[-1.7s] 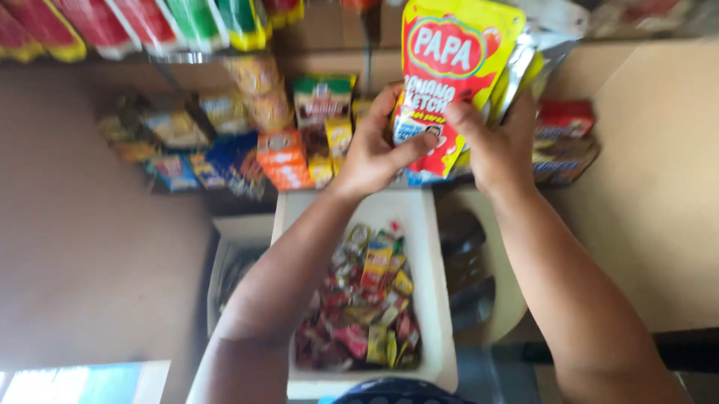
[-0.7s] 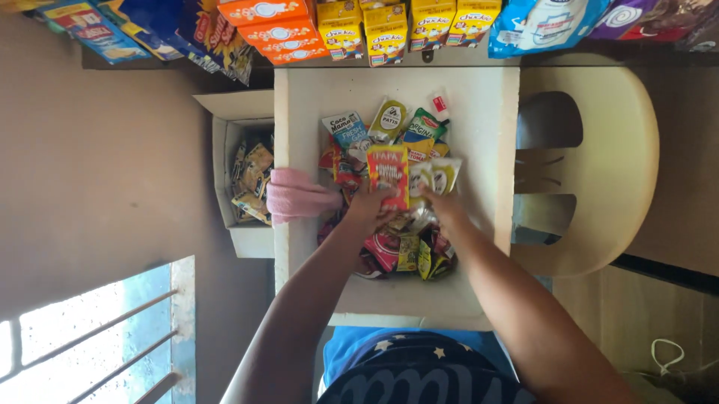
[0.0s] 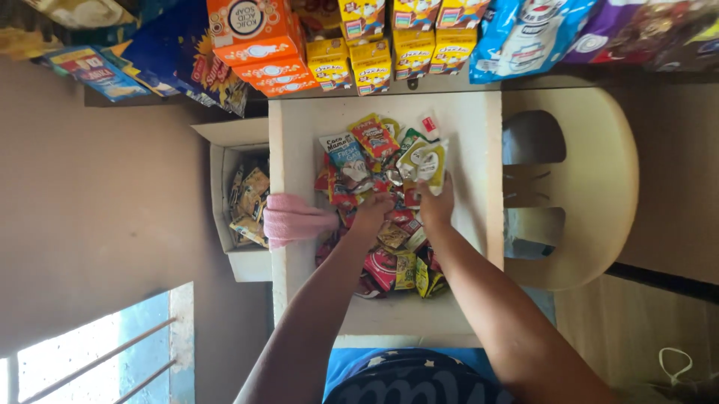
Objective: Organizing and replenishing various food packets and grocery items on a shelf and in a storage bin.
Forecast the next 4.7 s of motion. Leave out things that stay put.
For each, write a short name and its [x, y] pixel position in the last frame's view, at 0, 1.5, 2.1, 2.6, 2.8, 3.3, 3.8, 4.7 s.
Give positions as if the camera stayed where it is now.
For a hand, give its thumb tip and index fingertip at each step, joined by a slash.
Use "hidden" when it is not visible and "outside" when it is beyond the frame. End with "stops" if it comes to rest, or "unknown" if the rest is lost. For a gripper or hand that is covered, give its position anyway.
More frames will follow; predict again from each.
Papa ketchup and patis pouch bunch: [407, 155] [389, 120] stops
Mang Tomas and soy sauce pouch bunch: hidden hidden hidden hidden hidden [605, 75] [386, 216] [376, 149]

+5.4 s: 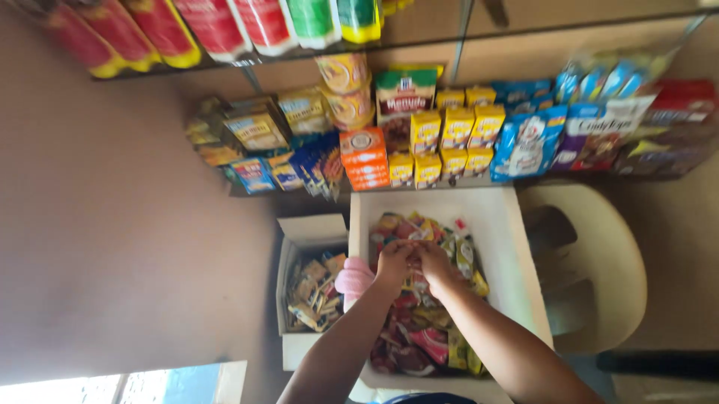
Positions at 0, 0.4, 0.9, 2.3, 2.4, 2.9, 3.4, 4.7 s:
red and green Silver Swan pouch bunch: [312, 22] [312, 22] [312, 22] [325, 10] [339, 20] [407, 151] [394, 272] [369, 216]
left hand: [411, 246]/[415, 243] [381, 177]/[382, 169] [276, 44]/[231, 6] [288, 58]/outside [315, 81]/[273, 17] [393, 201]/[376, 137] [384, 278]/[389, 280] [376, 252]/[368, 243]
right hand: [414, 245]/[409, 245] [394, 177]/[389, 170] [316, 52]/[334, 16] [353, 21]/outside [363, 33]/outside [420, 158]/[445, 117] [413, 279]/[413, 276] [406, 251]/[414, 243]

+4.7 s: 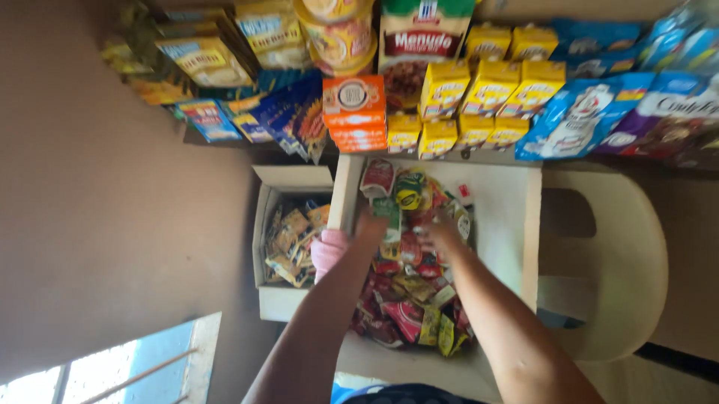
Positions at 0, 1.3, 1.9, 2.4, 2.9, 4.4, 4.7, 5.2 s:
Datu Puti and Coco Mama pouch bunch: hidden outside outside outside [537, 123] [406, 201] [423, 175] [423, 175]
left hand: [386, 211]/[377, 199] outside outside outside [470, 185]/[457, 79] [397, 208]/[389, 200] [389, 190]/[379, 184] [400, 155]/[402, 147]
right hand: [423, 219]/[433, 208] outside outside outside [499, 150]/[543, 97] [415, 221]/[419, 215] [420, 212]/[436, 204] [408, 157]/[404, 150]

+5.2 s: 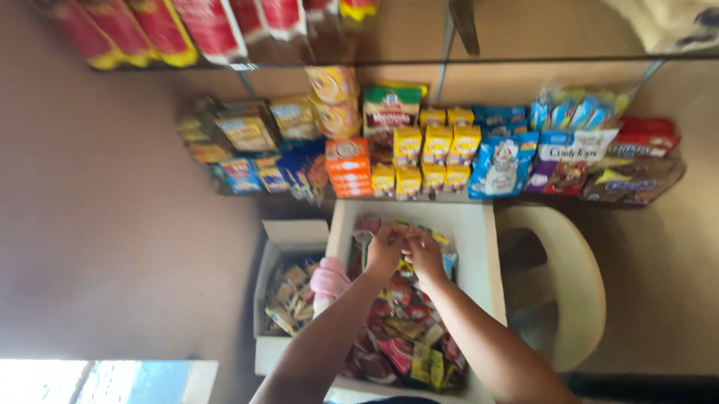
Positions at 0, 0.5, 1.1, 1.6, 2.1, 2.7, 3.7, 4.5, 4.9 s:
Datu Puti and Silver Swan soy sauce pouch bunch: [197, 29] [197, 29] outside outside [302, 39] [438, 177] [417, 296] [432, 254] [426, 235]
left hand: [402, 236]/[403, 230] [286, 103]/[238, 78] [236, 69]/[169, 26] [266, 58]/[202, 16] [302, 83]/[244, 16] [417, 201]/[394, 132] [409, 298]/[401, 289] [426, 270]/[421, 257] [429, 254]/[428, 247]
right hand: [409, 238]/[405, 233] [349, 100]/[356, 79] [258, 43]/outside [274, 46]/outside [286, 59]/outside [423, 166]/[440, 131] [440, 284]/[445, 280] [444, 276]/[446, 259] [434, 256]/[431, 249]

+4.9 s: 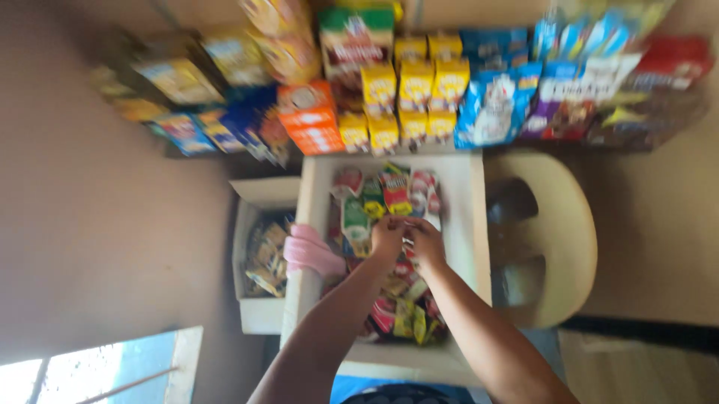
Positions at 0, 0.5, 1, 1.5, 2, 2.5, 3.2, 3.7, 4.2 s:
red Datu Puti soy sauce pouch bunch: outside outside outside outside outside outside outside [295, 224] [384, 296]
left hand: [404, 226]/[403, 218] [262, 134]/[258, 123] outside outside outside outside outside [267, 260]/[258, 200] [368, 288]/[374, 285]
right hand: [410, 228]/[406, 220] [305, 133]/[302, 121] outside outside outside outside [13, 139]/outside [332, 250]/[340, 219] [402, 317]/[398, 303]

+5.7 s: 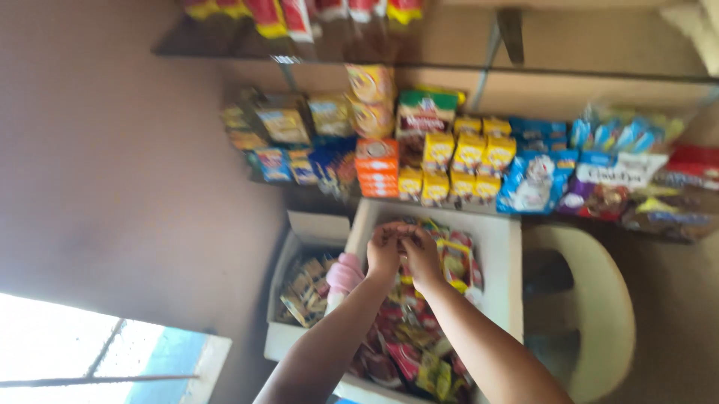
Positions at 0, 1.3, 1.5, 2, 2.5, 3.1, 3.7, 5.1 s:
Datu Puti and Silver Swan soy sauce pouch bunch: hidden [293, 11] [312, 18] [420, 12] [438, 24] [481, 243] [431, 348] hidden
left hand: [396, 234]/[398, 226] [295, 58]/[274, 26] [305, 62]/[285, 28] [398, 64]/[375, 29] [410, 69]/[386, 34] [439, 279]/[445, 215] [420, 350]/[421, 352] [402, 219]/[401, 209]
right hand: [402, 236]/[400, 230] [299, 50]/[313, 30] [329, 54]/[337, 33] [440, 32]/outside [460, 53]/[465, 24] [488, 279]/[517, 230] [444, 354]/[440, 353] [411, 216]/[406, 214]

